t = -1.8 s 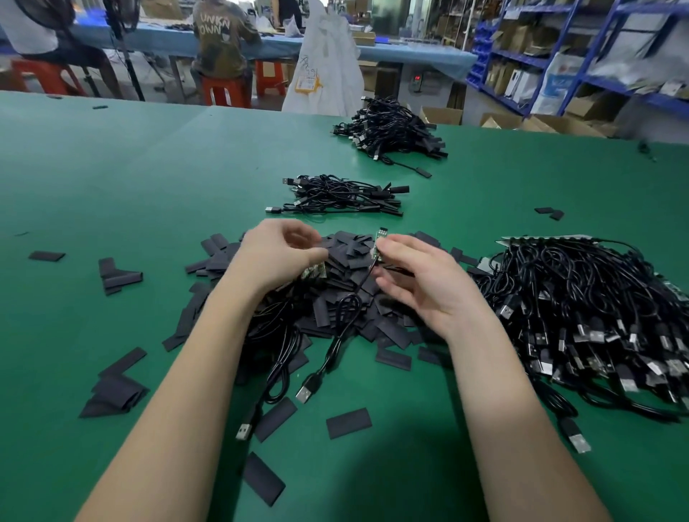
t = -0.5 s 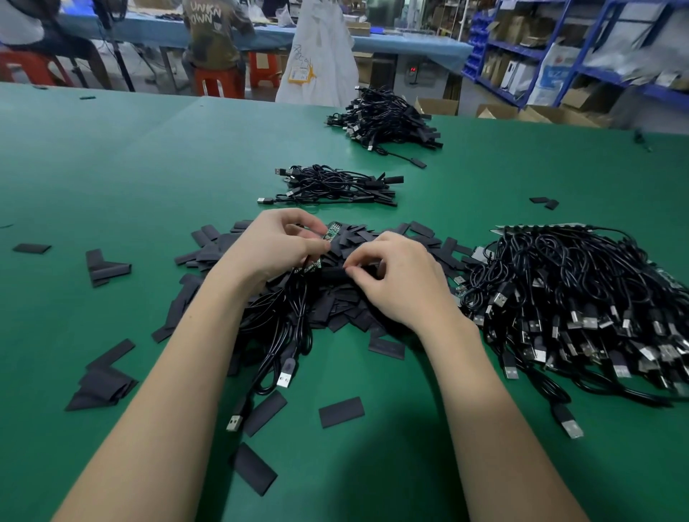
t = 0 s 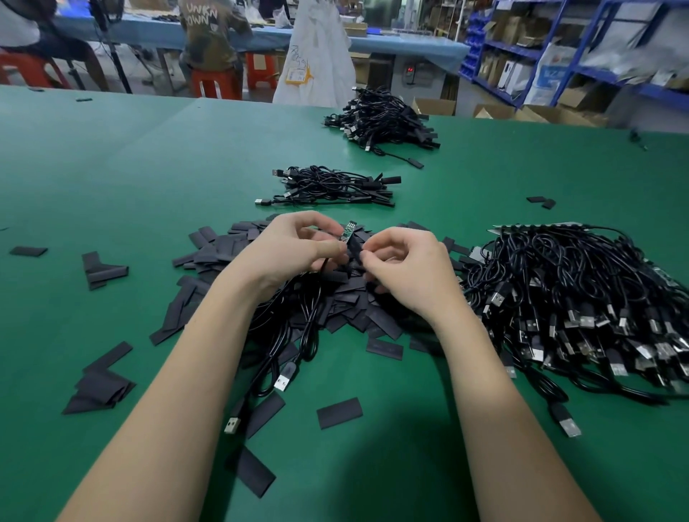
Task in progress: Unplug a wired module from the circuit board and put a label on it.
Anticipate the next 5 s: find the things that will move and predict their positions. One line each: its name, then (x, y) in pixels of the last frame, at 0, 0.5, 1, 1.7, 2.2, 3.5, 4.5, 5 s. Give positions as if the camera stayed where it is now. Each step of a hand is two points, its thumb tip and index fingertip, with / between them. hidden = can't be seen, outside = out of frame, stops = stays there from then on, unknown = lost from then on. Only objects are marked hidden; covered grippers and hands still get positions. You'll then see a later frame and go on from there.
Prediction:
black USB cable with small circuit module: (308, 317) (318, 319) (318, 318) (317, 320) (324, 320) (328, 316) (334, 308) (336, 307)
flat black sleeve label: (356, 248) (358, 264) (360, 250) (377, 244) (398, 225) (393, 230) stops
left hand: (344, 249)/(343, 237) (357, 254)/(356, 242) (350, 253)/(348, 242) (355, 259)/(356, 249) (366, 263)/(365, 251) (369, 266)/(370, 247) (372, 250)/(368, 245) (372, 249)/(369, 244)
right hand: (363, 256)/(363, 257) (350, 268)/(362, 259) (355, 262)/(359, 247) (368, 252)/(375, 240) (386, 232)/(390, 221) (386, 240)/(384, 227) (383, 233)/(389, 227) (380, 233)/(383, 228)

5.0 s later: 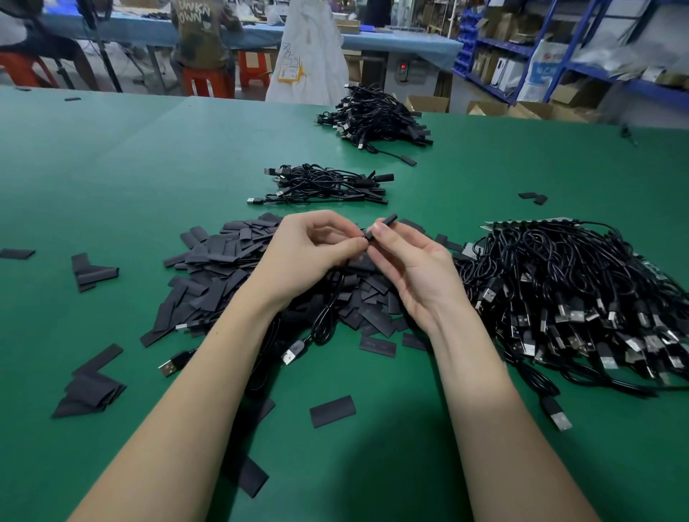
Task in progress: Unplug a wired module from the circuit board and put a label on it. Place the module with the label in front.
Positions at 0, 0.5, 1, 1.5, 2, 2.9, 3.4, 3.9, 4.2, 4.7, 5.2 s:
green circuit board strip with attached black cables: hidden hidden hidden (294, 263) (294, 263) (301, 264) (314, 258) (324, 249) (304, 244) (298, 252) (302, 239)
black USB cable with small circuit module: (328, 305) (334, 301) (340, 296) (341, 178) (337, 197) (323, 206) stops
flat black sleeve label: (383, 225) (382, 219) (395, 215) (390, 163) (372, 204) (370, 211) stops
black USB cable with small circuit module: hidden hidden hidden hidden hidden hidden hidden hidden (289, 322) (318, 328) (320, 330)
left hand: (365, 246)/(361, 241) (363, 236)/(365, 241) (370, 246)/(367, 242) (348, 161)/(355, 162) (337, 175)/(343, 172) (296, 254)/(274, 248) (319, 259)/(310, 251) (329, 247)/(335, 246) (315, 237)/(312, 236) (305, 237)/(280, 239) (299, 250)/(298, 253)
right hand: (372, 230)/(375, 225) (376, 219)/(384, 200) (390, 213)/(398, 201) (419, 212)/(413, 211) (405, 216)/(393, 218) (365, 234)/(355, 235) (337, 249)/(339, 247) (331, 249)/(331, 246) (332, 245)/(334, 245) (352, 245)/(355, 242) (331, 259)/(328, 259)

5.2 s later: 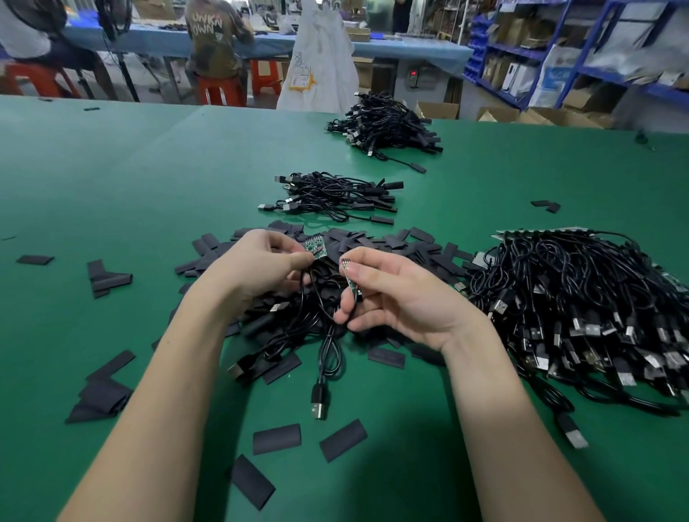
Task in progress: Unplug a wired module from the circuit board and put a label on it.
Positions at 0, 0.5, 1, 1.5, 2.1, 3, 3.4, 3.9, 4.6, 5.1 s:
green circuit board strip with attached black cables: (314, 248) (300, 244) (323, 246) (288, 253) hidden hidden hidden hidden hidden hidden
black USB cable with small circuit module: (332, 339) (357, 317) (374, 331) (354, 318) (341, 319) (322, 309) stops
flat black sleeve label: hidden hidden hidden hidden hidden (358, 239) (372, 236) (389, 233) (413, 225) (405, 230)
left hand: (311, 258)/(310, 261) (336, 276)/(323, 244) (329, 279)/(318, 258) (306, 275)/(284, 243) (343, 251)/(340, 252) (340, 240)/(344, 237) (364, 241)/(364, 242) (360, 248)/(358, 243) (377, 252)/(376, 247) (375, 255)/(381, 247)
right hand: (343, 268)/(341, 268) (376, 226)/(372, 227) (378, 220)/(371, 224) (385, 224)/(375, 233) (347, 227)/(344, 230) (366, 237)/(368, 239) (362, 246)/(369, 229) (379, 242)/(385, 234) (406, 226)/(411, 226) (403, 230)/(400, 229)

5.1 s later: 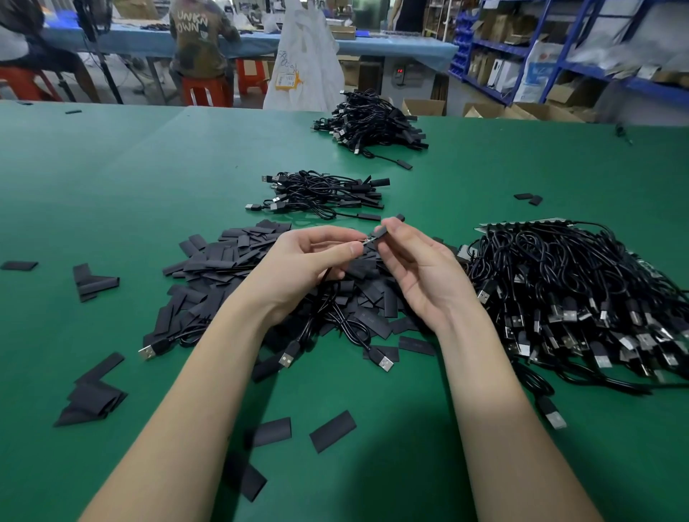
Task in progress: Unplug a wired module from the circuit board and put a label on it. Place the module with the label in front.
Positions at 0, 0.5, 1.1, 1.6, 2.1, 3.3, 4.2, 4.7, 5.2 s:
green circuit board strip with attached black cables: hidden hidden hidden hidden hidden (277, 267) (277, 267) (283, 269) (345, 235)
black USB cable with small circuit module: (314, 303) (314, 302) (315, 302) (315, 301) (316, 300) (331, 206) (324, 201) stops
flat black sleeve label: (389, 225) (385, 226) (378, 228) (381, 228) (377, 228) (383, 159) (371, 207) stops
left hand: (361, 250)/(366, 242) (359, 254)/(357, 247) (360, 250)/(356, 244) (360, 252)/(357, 243) (361, 248)/(359, 240) (353, 170)/(355, 167) (334, 191)/(338, 191) (284, 264)/(277, 266) (354, 245)/(341, 243)
right hand: (387, 225)/(384, 224) (381, 227)/(383, 228) (375, 228)/(376, 227) (376, 228)/(379, 228) (373, 228)/(373, 226) (421, 217)/(400, 224) (400, 226)/(384, 231) (372, 233)/(357, 239) (345, 229)/(339, 235)

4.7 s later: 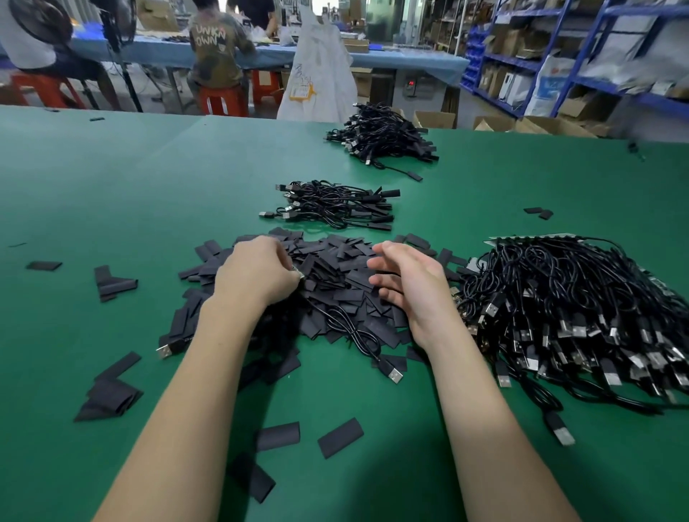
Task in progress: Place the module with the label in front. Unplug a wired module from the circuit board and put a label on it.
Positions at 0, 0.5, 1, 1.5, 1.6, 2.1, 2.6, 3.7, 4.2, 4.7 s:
green circuit board strip with attached black cables: (296, 277) (358, 245) (366, 251) (360, 256) (343, 269) hidden hidden hidden hidden hidden
black USB cable with small circuit module: hidden hidden hidden (364, 335) (359, 337) (356, 342) stops
left hand: (297, 272)/(290, 273) (366, 256)/(353, 253) (366, 247)/(368, 247) (366, 251)/(367, 250) (352, 258)/(347, 261) (379, 273)/(370, 270) (372, 274)/(371, 281) (371, 273)/(369, 265) (373, 275)/(371, 266) (373, 278)/(375, 269)
right hand: (383, 244)/(369, 249) (357, 240)/(351, 245) (367, 248)/(368, 245) (373, 248)/(370, 247) (377, 249)/(376, 249) (374, 256)/(375, 257) (355, 223)/(352, 231) (392, 258)/(405, 249) (392, 262)/(396, 248) (397, 262)/(399, 250)

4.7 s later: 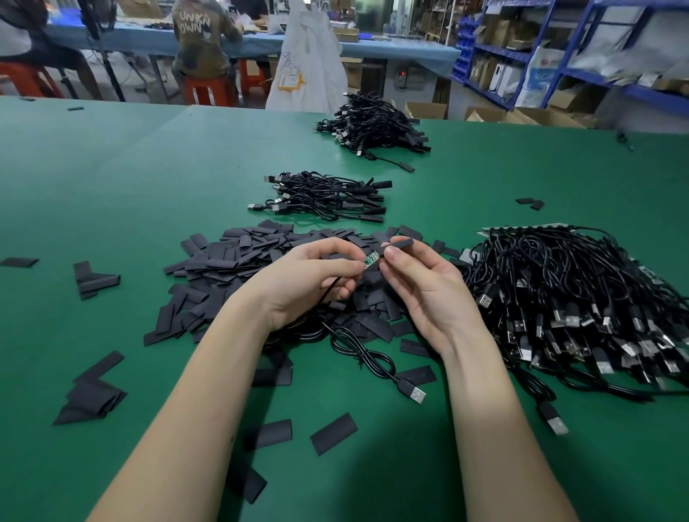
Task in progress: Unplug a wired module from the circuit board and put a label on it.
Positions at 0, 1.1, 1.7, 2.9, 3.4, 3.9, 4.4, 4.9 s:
black USB cable with small circuit module: (343, 338) (343, 338) (351, 331) (356, 326) (366, 326) (366, 325) (362, 326) (368, 324)
flat black sleeve label: (398, 245) (392, 252) (394, 246) (394, 241) (399, 235) (396, 233) (390, 234) (401, 233)
left hand: (365, 270)/(367, 261) (359, 274)/(362, 266) (361, 270)/(358, 254) (369, 260)/(368, 253) (375, 258)/(372, 253) (373, 252)/(369, 249) (372, 254)/(367, 250) (377, 250)/(375, 245)
right hand: (388, 254)/(391, 241) (385, 265)/(387, 245) (387, 257)/(387, 242) (386, 247)/(384, 235) (393, 232)/(401, 213) (392, 241)/(400, 211) (386, 244)/(384, 230) (396, 242)/(393, 232)

